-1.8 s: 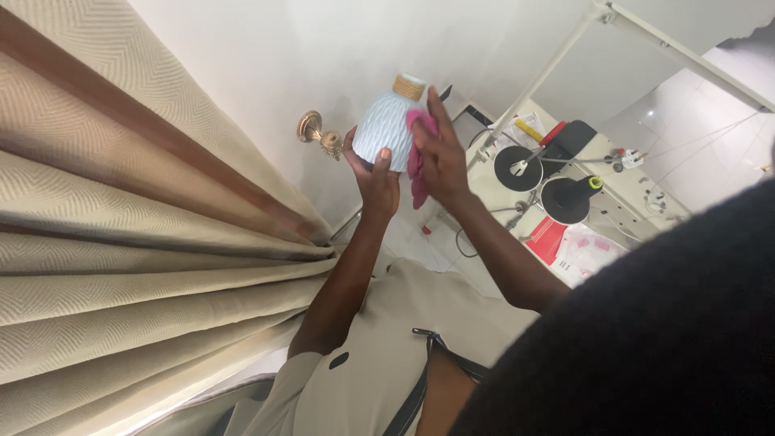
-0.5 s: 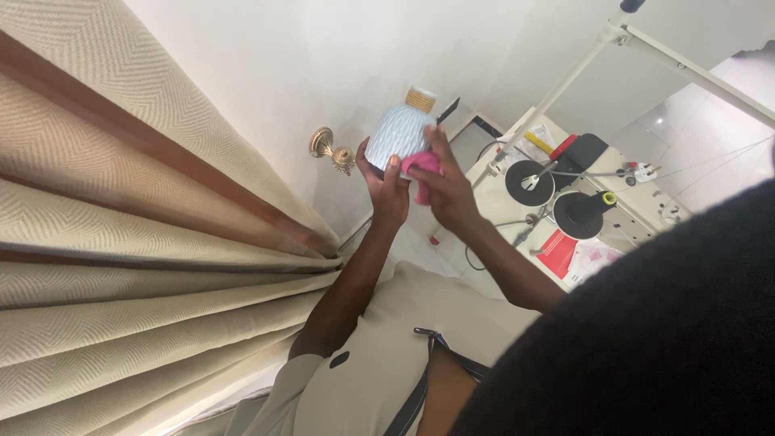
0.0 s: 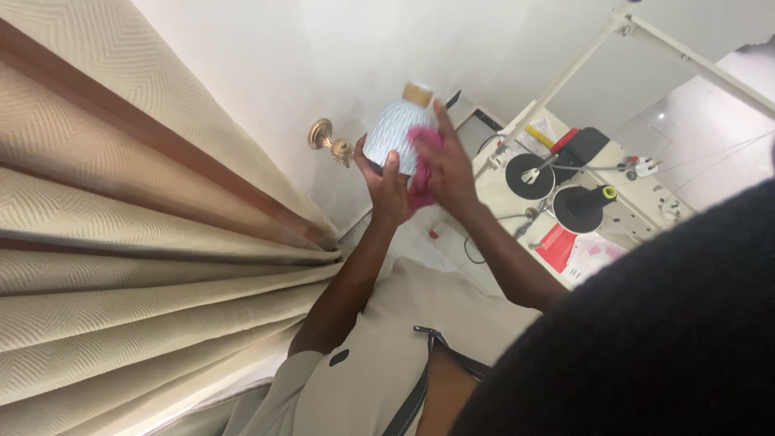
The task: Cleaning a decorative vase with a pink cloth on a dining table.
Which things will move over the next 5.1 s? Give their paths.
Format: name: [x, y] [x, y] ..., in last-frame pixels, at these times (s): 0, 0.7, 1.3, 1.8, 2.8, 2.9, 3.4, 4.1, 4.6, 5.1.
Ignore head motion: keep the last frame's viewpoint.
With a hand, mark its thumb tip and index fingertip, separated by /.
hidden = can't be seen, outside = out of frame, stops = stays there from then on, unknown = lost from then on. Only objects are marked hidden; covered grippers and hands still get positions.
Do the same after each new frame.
pink cloth: [423, 163] [431, 161] [438, 149] [460, 164] [422, 180] [421, 198] [420, 167] [431, 144] [419, 145] [425, 150]
left hand: [393, 156]/[368, 136] [368, 148]/[393, 128] [389, 159]/[377, 126] [384, 153]/[374, 124] [367, 151]/[393, 128] [364, 151]/[390, 130] [366, 150]/[386, 128] [375, 151]/[375, 122] [378, 146]/[358, 128] [376, 147]/[356, 130]
right hand: [413, 157]/[403, 148] [440, 136]/[430, 120] [443, 140]/[426, 126] [502, 129]/[503, 88] [415, 184]/[415, 168] [412, 199]/[410, 183] [413, 168]/[416, 156] [424, 131]/[432, 122] [413, 137]/[419, 129] [412, 140]/[415, 127]

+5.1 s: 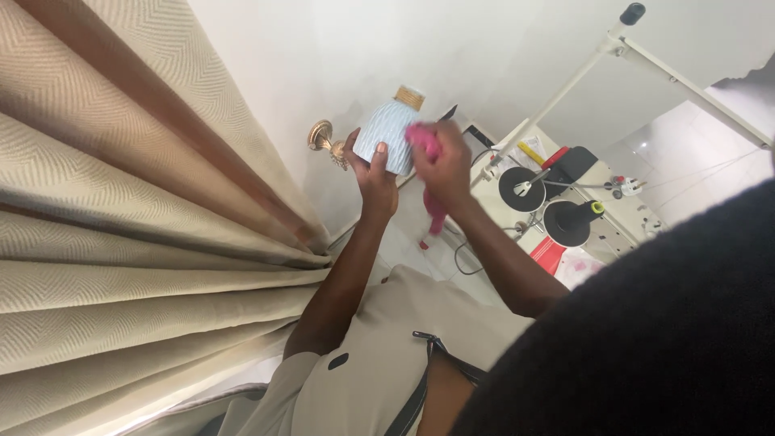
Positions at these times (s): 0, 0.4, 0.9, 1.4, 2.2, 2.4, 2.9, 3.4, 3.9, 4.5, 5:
light blue textured vase: [390, 134] [391, 140] [389, 151] [397, 158] [412, 140] [411, 141] [389, 153] [354, 190] [339, 205] [354, 203] [346, 204]
pink cloth: [426, 151] [432, 160] [428, 161] [437, 170] [449, 152] [456, 133] [422, 160] [395, 185] [363, 210] [385, 195] [383, 194]
left hand: [378, 146]/[358, 130] [390, 158]/[360, 134] [405, 176]/[354, 145] [370, 162]/[367, 137] [423, 161]/[382, 130] [425, 167]/[379, 139] [412, 175]/[370, 150] [386, 205]/[343, 195] [372, 218]/[330, 213] [386, 224]/[334, 212] [320, 224]/[305, 197]
right hand: [414, 141]/[418, 128] [421, 129]/[423, 115] [429, 135]/[429, 126] [436, 148]/[436, 138] [446, 149]/[450, 140] [452, 129]/[452, 122] [416, 157]/[415, 142] [379, 176]/[376, 163] [353, 210]/[347, 197] [379, 191]/[376, 168] [374, 205]/[377, 168]

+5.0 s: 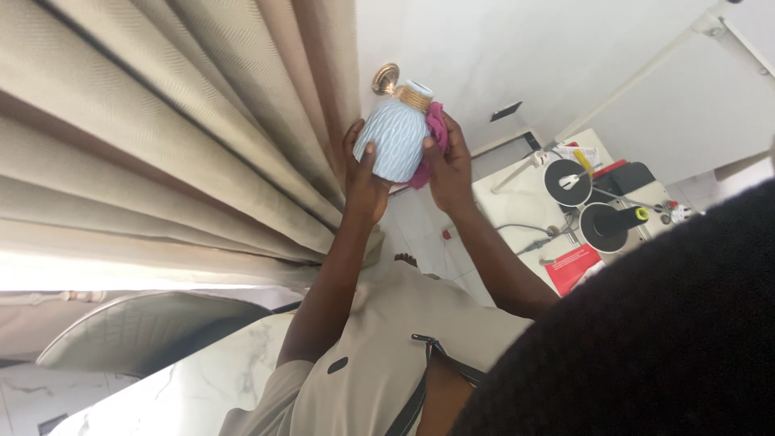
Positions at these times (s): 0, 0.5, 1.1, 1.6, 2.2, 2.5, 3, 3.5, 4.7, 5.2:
light blue textured vase: [395, 136] [380, 140] [368, 142] [364, 145] [338, 153] [328, 169] [296, 204] [249, 238] [193, 254] [181, 258]
pink cloth: [432, 136] [405, 132] [391, 155] [400, 206] [358, 207] [348, 211] [327, 255] [270, 251] [228, 269] [216, 275]
left hand: [368, 144]/[359, 121] [369, 153]/[351, 130] [348, 152]/[339, 137] [343, 157]/[335, 144] [325, 170]/[309, 158] [315, 186]/[304, 169] [283, 218]/[269, 203] [223, 267]/[220, 236] [177, 291]/[173, 275] [170, 291]/[163, 277]
right hand: [421, 143]/[433, 110] [413, 150]/[392, 132] [393, 166]/[377, 146] [394, 174]/[379, 154] [371, 216]/[347, 206] [355, 205]/[333, 191] [323, 236]/[296, 229] [287, 257]/[256, 252] [226, 266]/[190, 267] [210, 268]/[170, 269]

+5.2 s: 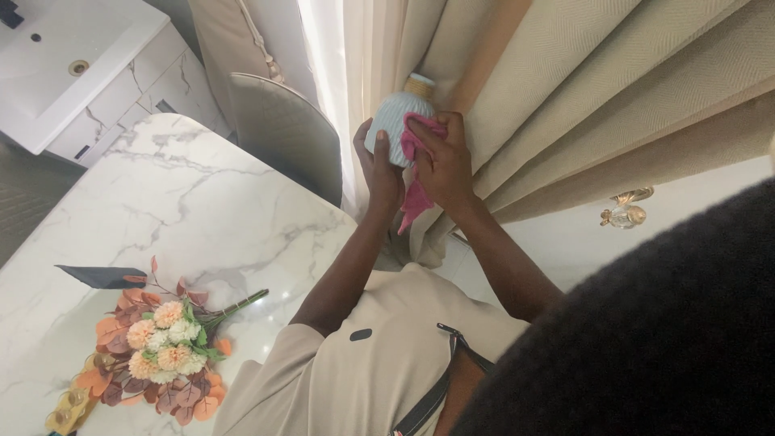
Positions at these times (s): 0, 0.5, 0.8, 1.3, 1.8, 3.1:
light blue textured vase: [401, 125] [391, 124] [382, 125] [383, 162] [375, 190] [303, 177]
pink cloth: [417, 160] [410, 187] [406, 174] [436, 207] [442, 218] [358, 206]
left hand: [378, 134]/[373, 121] [356, 141]/[359, 123] [357, 151]/[351, 134] [365, 193]/[352, 177] [378, 219]/[345, 207] [290, 209]/[279, 190]
right hand: [418, 152]/[407, 124] [410, 164]/[397, 140] [409, 184]/[390, 167] [426, 183]/[410, 162] [429, 193]/[411, 176] [345, 183]/[322, 163]

